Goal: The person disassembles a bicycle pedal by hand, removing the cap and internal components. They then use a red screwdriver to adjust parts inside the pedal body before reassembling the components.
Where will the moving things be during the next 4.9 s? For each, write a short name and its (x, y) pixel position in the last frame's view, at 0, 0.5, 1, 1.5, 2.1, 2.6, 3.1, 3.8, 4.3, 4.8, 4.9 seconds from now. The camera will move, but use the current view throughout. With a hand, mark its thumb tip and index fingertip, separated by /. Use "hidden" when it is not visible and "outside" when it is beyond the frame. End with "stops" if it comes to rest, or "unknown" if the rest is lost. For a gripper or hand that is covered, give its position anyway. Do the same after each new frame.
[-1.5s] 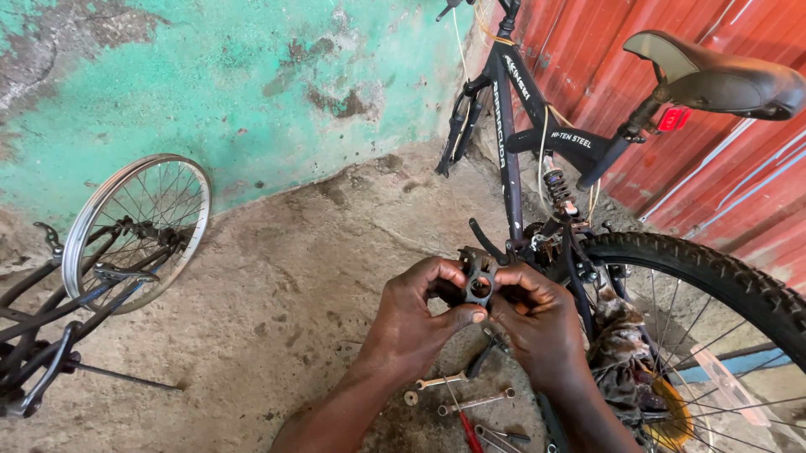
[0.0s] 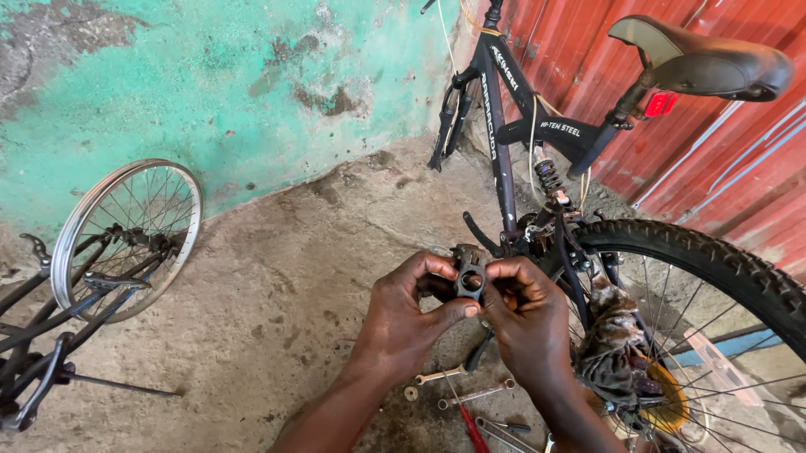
black bicycle pedal: (469, 277) (462, 277) (449, 286) (448, 286) (441, 300) (436, 305) (436, 306) (441, 298) (443, 303) stops
left hand: (476, 302)/(457, 279) (471, 306)/(455, 280) (442, 282)/(448, 272) (460, 311)/(453, 280) (430, 316)/(440, 295) (419, 311)/(434, 301) (421, 311)/(435, 301) (421, 310)/(435, 292) (432, 323)/(437, 296) (433, 332)/(440, 301) (434, 333)/(440, 302)
right hand: (481, 281)/(479, 280) (472, 289)/(465, 278) (477, 288)/(483, 268) (459, 306)/(462, 287) (452, 325)/(459, 301) (444, 328)/(452, 314) (442, 329)/(443, 310) (450, 320)/(454, 291) stops

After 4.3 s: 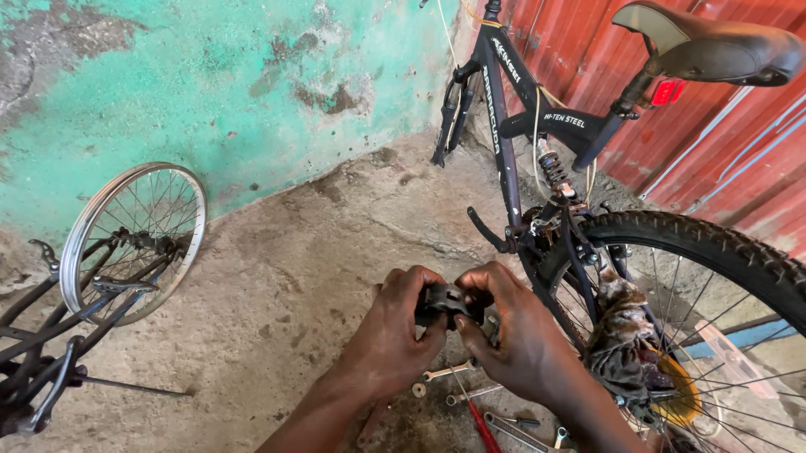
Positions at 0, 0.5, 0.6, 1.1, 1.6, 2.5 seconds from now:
right hand: (462, 321)/(460, 294) (456, 323)/(456, 294) (457, 323)/(456, 292) (456, 324)/(457, 285) (471, 333)/(463, 305) (464, 321)/(470, 314)

